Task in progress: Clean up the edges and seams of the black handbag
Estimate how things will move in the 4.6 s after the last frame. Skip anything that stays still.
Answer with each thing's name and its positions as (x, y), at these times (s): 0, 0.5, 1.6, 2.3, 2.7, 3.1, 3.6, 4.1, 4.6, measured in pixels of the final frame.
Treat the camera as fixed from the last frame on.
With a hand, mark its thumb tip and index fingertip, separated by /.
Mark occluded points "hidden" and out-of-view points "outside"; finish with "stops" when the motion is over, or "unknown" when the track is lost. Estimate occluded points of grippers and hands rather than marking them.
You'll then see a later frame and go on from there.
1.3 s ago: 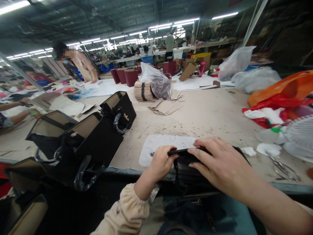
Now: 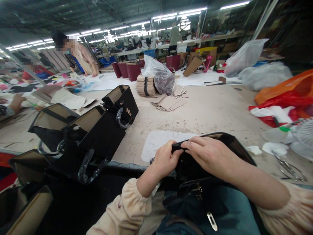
left hand: (181, 150)/(179, 148) (182, 152)/(176, 145) (182, 151)/(182, 147) (183, 153)/(182, 145) (182, 150)/(185, 148) (182, 150)/(185, 149) (183, 154)/(186, 148) (182, 149)/(182, 145) (184, 150)/(184, 145)
right hand: (191, 151)/(181, 146) (191, 153)/(181, 149) (194, 152)/(189, 149) (190, 147)/(189, 150) (190, 149)/(194, 150) (192, 152)/(188, 151) (191, 150)/(190, 153) (195, 151)/(186, 148) (193, 149)/(189, 150)

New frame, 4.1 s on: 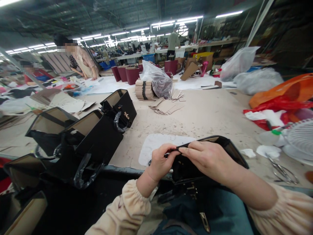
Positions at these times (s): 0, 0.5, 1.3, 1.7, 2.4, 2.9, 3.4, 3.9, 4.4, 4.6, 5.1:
black handbag: (198, 171) (196, 170) (195, 172) (196, 171) (199, 171) (199, 171) (200, 172) (201, 171) (206, 172) (203, 172) (205, 173)
left hand: (177, 152)/(177, 149) (179, 154)/(179, 148) (179, 152)/(180, 149) (178, 151)/(178, 149) (180, 151)/(180, 152) (180, 152)/(180, 153) (181, 153)/(180, 153) (184, 150)/(185, 153) (185, 151)/(184, 155) (185, 151)/(183, 155) (193, 154)/(193, 150)
right hand: (188, 155)/(181, 152) (187, 153)/(184, 153) (185, 150)/(186, 153) (186, 150)/(187, 152) (194, 148)/(196, 150) (194, 147)/(197, 150) (194, 147)/(198, 148) (196, 147)/(193, 142) (203, 146)/(199, 139) (203, 146)/(200, 144) (201, 144)/(202, 147)

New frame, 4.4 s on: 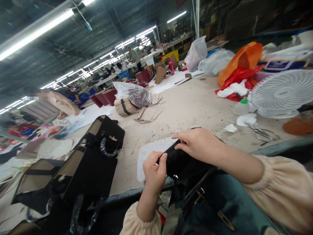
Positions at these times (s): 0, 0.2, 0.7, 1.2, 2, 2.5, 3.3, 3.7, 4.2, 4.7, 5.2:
black handbag: (188, 168) (186, 169) (188, 169) (191, 166) (191, 167) (192, 168) (196, 164) (196, 165) (199, 163) stops
left hand: (165, 155)/(166, 159) (165, 155)/(166, 160) (171, 155)/(171, 151) (170, 147)/(171, 151) (170, 148)/(171, 152) (176, 148)/(175, 151) (179, 140)/(178, 145) (184, 142)/(181, 147) (190, 136)/(185, 142) (190, 137)/(186, 143) (195, 132)/(190, 136)
right hand: (178, 144)/(174, 139) (178, 144)/(177, 143) (176, 143)/(179, 145) (184, 139)/(182, 136) (184, 138)/(186, 138) (183, 138)/(186, 139) (192, 133)/(193, 133) (192, 133)/(194, 134) (203, 131)/(199, 127) (202, 130)/(202, 130) (205, 129)/(198, 123)

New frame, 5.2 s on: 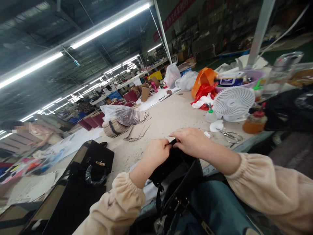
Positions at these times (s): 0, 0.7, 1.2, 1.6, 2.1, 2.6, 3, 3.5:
black handbag: (176, 176) (166, 180) (183, 210) (177, 202) (176, 195) (176, 193) (176, 192) (178, 189)
left hand: (170, 146)/(168, 150) (161, 147)/(158, 150) (160, 170)/(157, 176) (158, 170)/(156, 179) (160, 167)/(156, 179) (161, 166)/(156, 176) (161, 164)/(155, 174) (163, 166)/(158, 174)
right hand: (175, 143)/(171, 138) (171, 198)/(169, 190) (182, 168)/(181, 161) (165, 160)/(168, 159) (164, 155)/(169, 155) (165, 153)/(170, 153) (166, 151)/(171, 151) (165, 153)/(160, 146)

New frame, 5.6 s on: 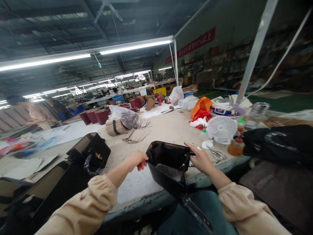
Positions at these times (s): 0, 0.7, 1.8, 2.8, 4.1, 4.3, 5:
black handbag: (169, 167) (168, 164) (167, 160) stops
left hand: (147, 158)/(146, 166) (169, 150)/(169, 147) (169, 144)/(168, 147) (171, 144)/(169, 147) (167, 142)/(164, 145) stops
right hand: (190, 154)/(184, 144) (185, 153)/(179, 143) (175, 146)/(174, 145) (177, 145)/(176, 147) (173, 142)/(174, 145) (173, 142)/(175, 146) (171, 146)/(170, 138)

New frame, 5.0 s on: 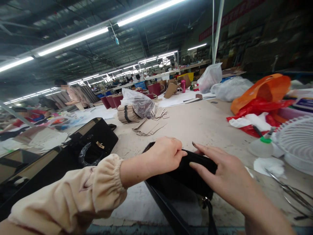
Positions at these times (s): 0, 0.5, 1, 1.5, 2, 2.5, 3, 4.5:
black handbag: (181, 188) (176, 186) (176, 182) (175, 179) (177, 180) (176, 179) (177, 178) (173, 180)
left hand: (185, 152)/(178, 156) (176, 151)/(172, 152) (176, 147)/(169, 149) (175, 145)/(169, 148) (176, 145)/(169, 150) (176, 144)/(168, 149) (175, 146)/(169, 151) (173, 151)/(164, 151)
right hand: (193, 163)/(193, 145) (192, 155)/(191, 153) (195, 158)/(193, 150) (199, 153)/(196, 151) (199, 152)/(198, 156) (195, 156)/(195, 145) (191, 156)/(190, 151) (186, 151)/(186, 152)

